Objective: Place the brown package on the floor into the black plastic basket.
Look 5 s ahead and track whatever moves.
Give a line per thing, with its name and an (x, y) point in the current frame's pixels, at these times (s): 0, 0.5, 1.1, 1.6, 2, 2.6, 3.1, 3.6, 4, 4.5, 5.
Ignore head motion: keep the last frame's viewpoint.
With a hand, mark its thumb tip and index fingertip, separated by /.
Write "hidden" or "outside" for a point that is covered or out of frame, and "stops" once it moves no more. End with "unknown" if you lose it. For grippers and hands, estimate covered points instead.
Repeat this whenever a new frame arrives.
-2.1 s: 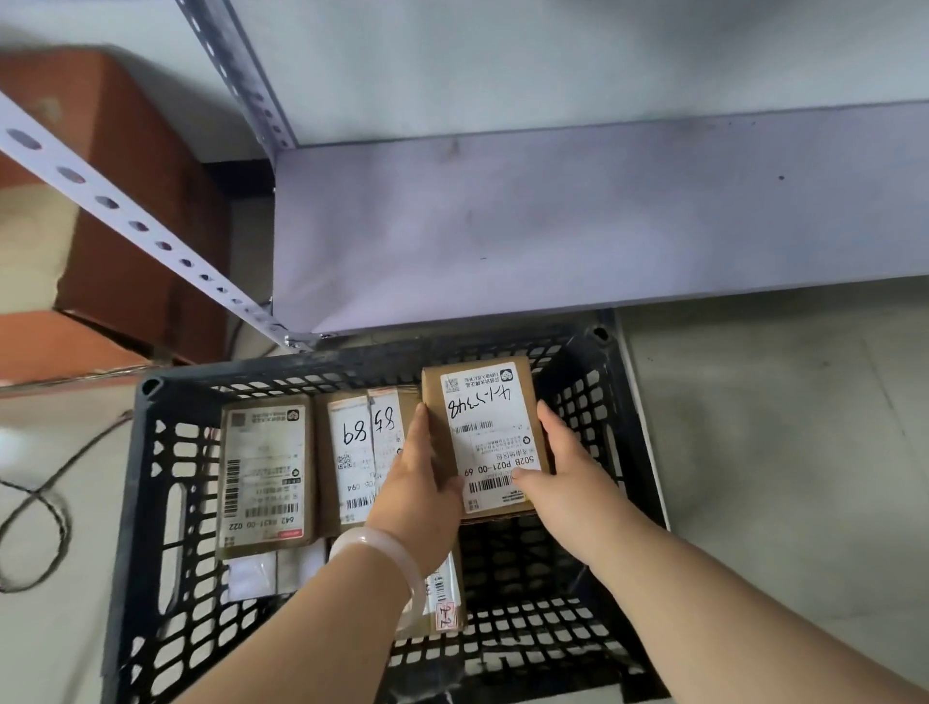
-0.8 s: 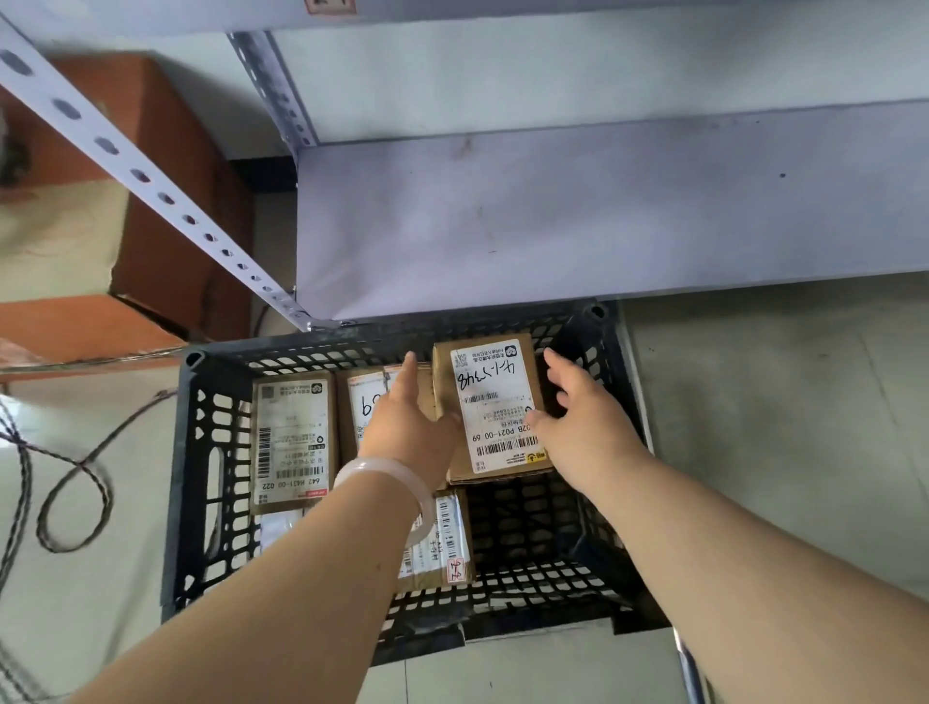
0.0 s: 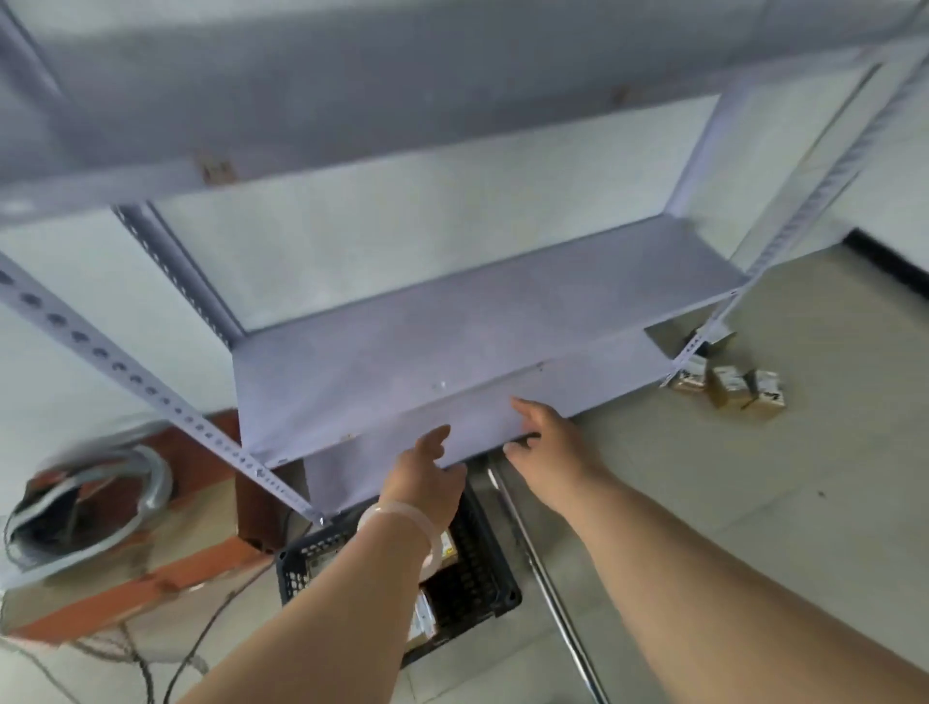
brown package with bold black scribble and red sticker: (766, 392) (766, 392) (766, 392) (766, 392) (766, 392) (766, 392) (766, 392) (766, 392) (777, 399) (849, 326) outside
left hand: (457, 463)/(444, 422) outside outside outside outside outside (844, 321)/(834, 313) (768, 379)/(765, 376) (769, 392)/(758, 388) (840, 311)/(840, 305) outside
right hand: (507, 442)/(513, 396) outside unknown

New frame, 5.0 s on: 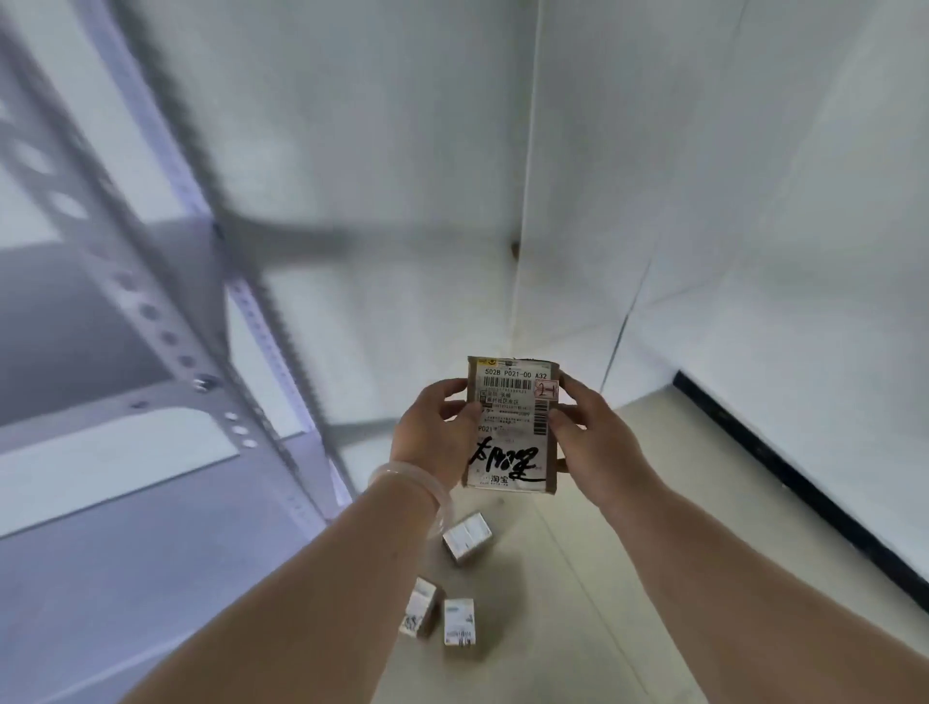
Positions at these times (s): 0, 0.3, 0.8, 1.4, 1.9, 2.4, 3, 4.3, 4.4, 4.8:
brown package with bold black scribble and red sticker: (511, 424) (354, 287) hidden hidden hidden hidden hidden outside outside outside
left hand: (473, 403)/(470, 383) (225, 248)/(226, 203) unknown
right hand: (553, 408)/(549, 368) (401, 217)/(397, 132) unknown

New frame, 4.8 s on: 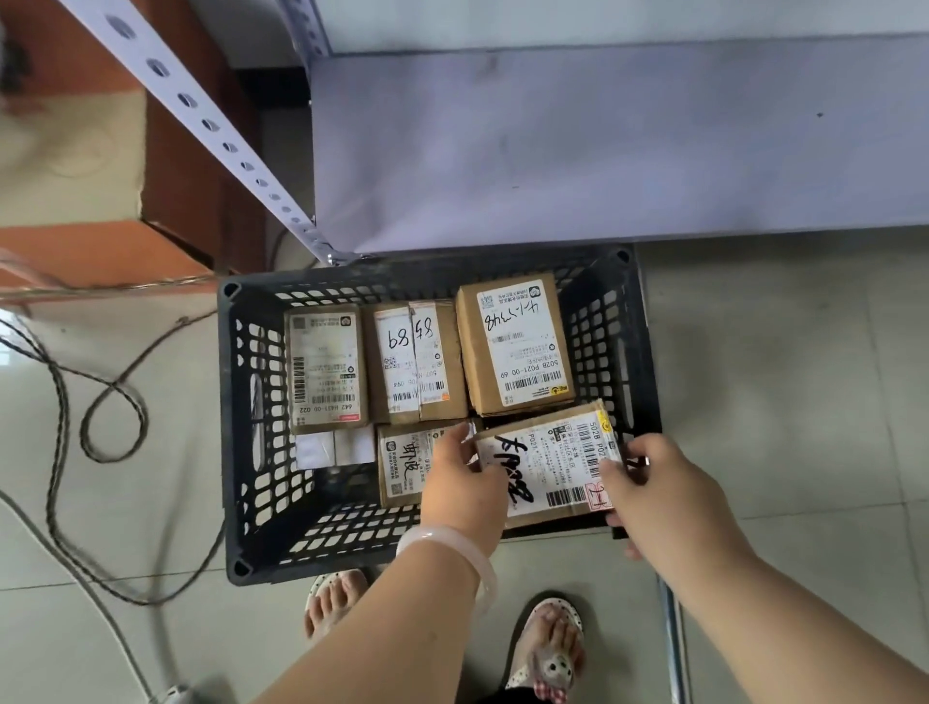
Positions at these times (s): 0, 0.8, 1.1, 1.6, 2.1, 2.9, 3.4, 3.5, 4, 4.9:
brown package with bold black scribble and red sticker: (549, 464) (538, 455) (528, 452) (527, 450) (547, 464) (547, 464) hidden hidden hidden hidden
left hand: (489, 446)/(471, 419) (494, 476)/(495, 426) (488, 470)/(483, 419) (470, 461)/(475, 423) (530, 387)/(526, 348) unknown
right hand: (598, 460)/(613, 450) (576, 461)/(575, 459) (570, 465)/(567, 467) (555, 446)/(567, 421) (645, 413)/(627, 363) unknown

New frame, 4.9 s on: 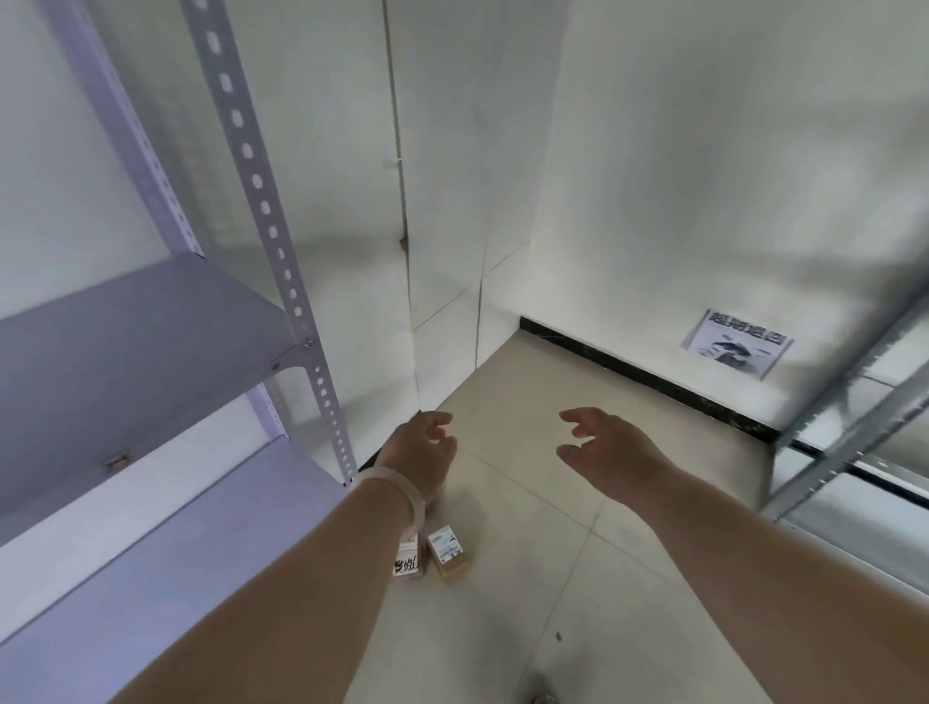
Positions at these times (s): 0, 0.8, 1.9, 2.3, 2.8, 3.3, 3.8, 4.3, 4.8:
brown package with plain white label: (428, 489) (428, 489) (428, 489) (443, 494) (451, 426) (476, 259) (484, 160) (351, 276) hidden
left hand: (449, 429)/(452, 412) (435, 431)/(433, 424) (431, 506)/(413, 490) (437, 498)/(429, 491) (439, 420)/(433, 415) (456, 253)/(449, 240) (457, 141)/(441, 121) (316, 270)/(261, 228) unknown
right hand: (556, 440)/(557, 409) (490, 413)/(484, 402) (455, 499)/(453, 487) (453, 491)/(451, 487) (462, 414)/(462, 404) (495, 248)/(495, 230) (523, 135)/(514, 111) (429, 212)/(394, 170) unknown

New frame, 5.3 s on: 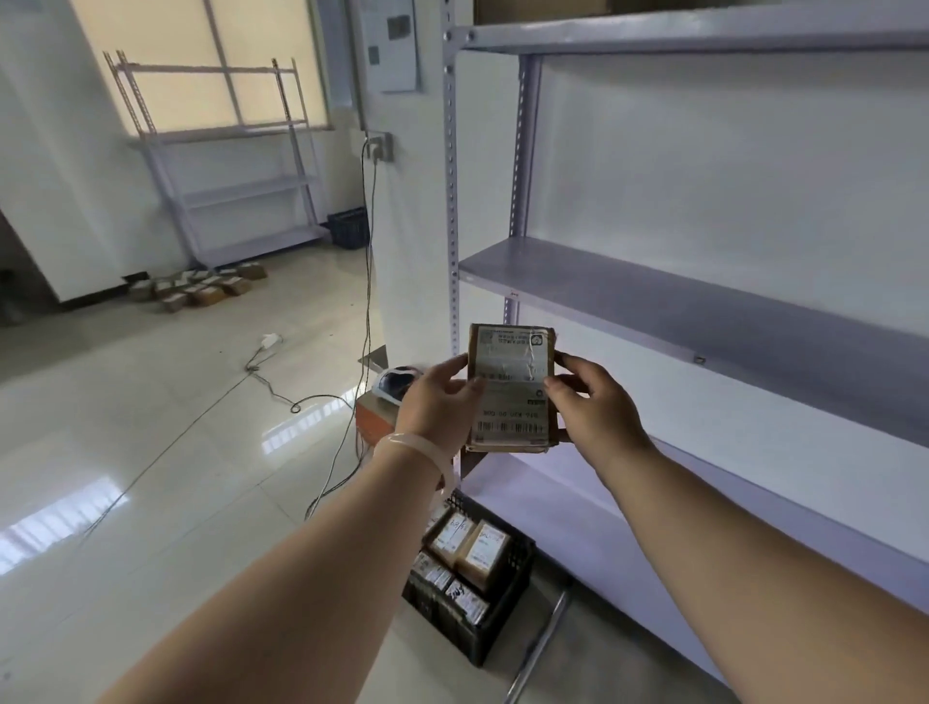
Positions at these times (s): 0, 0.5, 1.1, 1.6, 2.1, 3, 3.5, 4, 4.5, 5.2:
brown package with plain white label: (511, 388) (458, 362) (448, 382) (441, 475) (426, 549) (424, 568) (427, 574) (427, 574) hidden hidden
left hand: (479, 374)/(472, 350) (437, 354)/(433, 341) (432, 367)/(440, 361) (440, 452)/(449, 450) (420, 526)/(423, 513) (419, 547)/(424, 536) (443, 501)/(451, 490) (524, 450)/(544, 446) (683, 529)/(741, 528) outside
right hand: (550, 370)/(550, 348) (483, 347)/(486, 338) (458, 380)/(473, 378) (455, 478)/(461, 474) (434, 559)/(438, 564) (435, 571)/(439, 583) (470, 525)/(482, 525) (537, 481)/(565, 490) (712, 634)/(804, 682) outside

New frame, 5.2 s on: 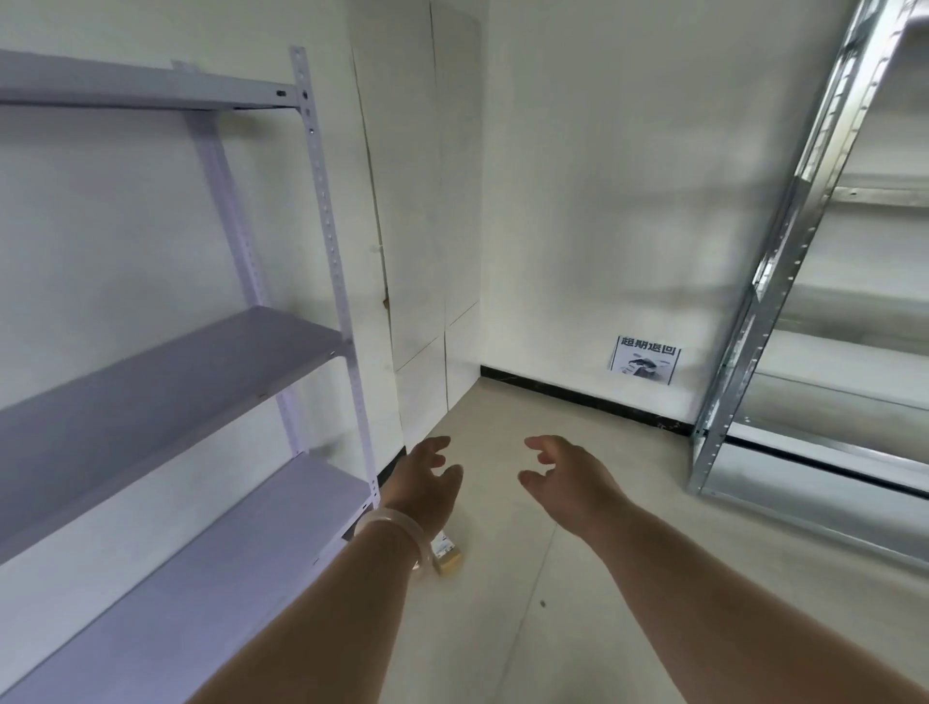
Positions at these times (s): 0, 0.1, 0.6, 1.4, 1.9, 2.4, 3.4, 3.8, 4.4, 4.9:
brown package with short label and small handwriting: (444, 553) (444, 553) (444, 553) (444, 553) (444, 553) (449, 549) (431, 323) (414, 232) (265, 312) outside
left hand: (458, 461)/(452, 436) (461, 430)/(457, 409) (482, 346)/(482, 334) (447, 414)/(445, 410) (438, 525)/(433, 523) (441, 543)/(430, 541) (420, 313)/(412, 310) (405, 219)/(393, 212) (241, 297)/(208, 287) outside
right hand: (521, 468)/(526, 436) (515, 439)/(519, 412) (517, 352)/(519, 339) (478, 406)/(474, 401) (462, 512)/(460, 504) (455, 536)/(454, 533) (442, 307)/(438, 301) (429, 215)/(421, 205) (290, 272)/(268, 258) outside

